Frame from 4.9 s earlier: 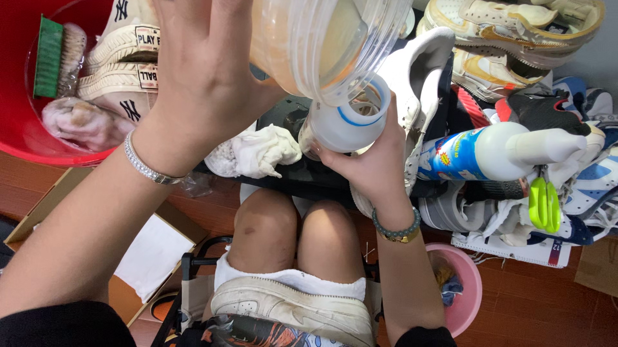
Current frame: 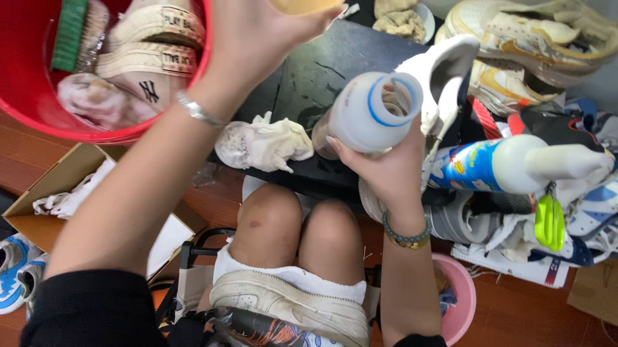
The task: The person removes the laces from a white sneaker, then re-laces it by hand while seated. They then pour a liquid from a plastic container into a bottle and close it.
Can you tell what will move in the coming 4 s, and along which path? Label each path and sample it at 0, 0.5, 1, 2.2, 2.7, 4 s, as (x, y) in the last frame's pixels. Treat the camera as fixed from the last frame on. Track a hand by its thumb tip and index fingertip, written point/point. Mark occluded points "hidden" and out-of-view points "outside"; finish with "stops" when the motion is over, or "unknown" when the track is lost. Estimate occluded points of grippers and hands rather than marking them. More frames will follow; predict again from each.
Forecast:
translucent white bottle with pink print: (362, 118) (358, 120) (357, 132) (349, 175) (247, 174) (314, 159)
blue bottle cap: hidden hidden (360, 104) (360, 104) (356, 110) (364, 153)
right hand: (332, 142)/(379, 92) (333, 147)/(367, 110) (329, 159)/(375, 101) (317, 205)/(363, 134) (358, 127)/(359, 93) (365, 178)/(360, 126)

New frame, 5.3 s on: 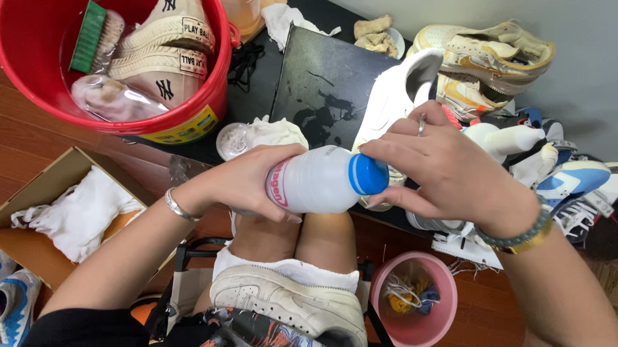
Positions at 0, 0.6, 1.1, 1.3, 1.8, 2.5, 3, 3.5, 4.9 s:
translucent white bottle with pink print: (311, 180) (324, 166) (335, 154) (317, 136) (224, 138) (212, 159) (212, 145) (261, 131) (334, 171)
blue bottle cap: (369, 174) (384, 147) (390, 136) (370, 115) (243, 80) (226, 110) (209, 86) hidden (394, 130)
crumpled white wiping cloth: (275, 134) (275, 134) (275, 134) (277, 133) (282, 132) (286, 130) (289, 127) (320, 218) (306, 126)
left hand: (289, 223)/(313, 169) (310, 201)/(305, 141) (319, 198)/(316, 136) (303, 178)/(291, 113) (257, 184)/(199, 115) (246, 200)/(192, 128) (258, 191)/(205, 131) (328, 188)/(282, 123) (321, 232)/(329, 157)
right hand: (374, 203)/(367, 155) (370, 139)/(343, 108) (384, 120)/(340, 85) (386, 102)/(354, 67) (281, 145)/(281, 132) (302, 160)/(296, 137) (297, 144)/(294, 118) (318, 179)/(298, 166) (341, 247)/(399, 112)

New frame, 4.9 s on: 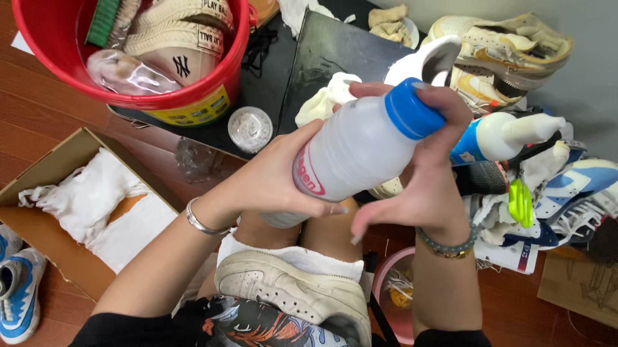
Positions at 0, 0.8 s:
translucent white bottle with pink print: (350, 149) (402, 68)
blue bottle cap: (415, 108) (523, 37)
left hand: (333, 212)/(343, 138) (200, 69)/(220, 29)
right hand: (354, 226)/(423, 87) (434, 64)/(518, 37)

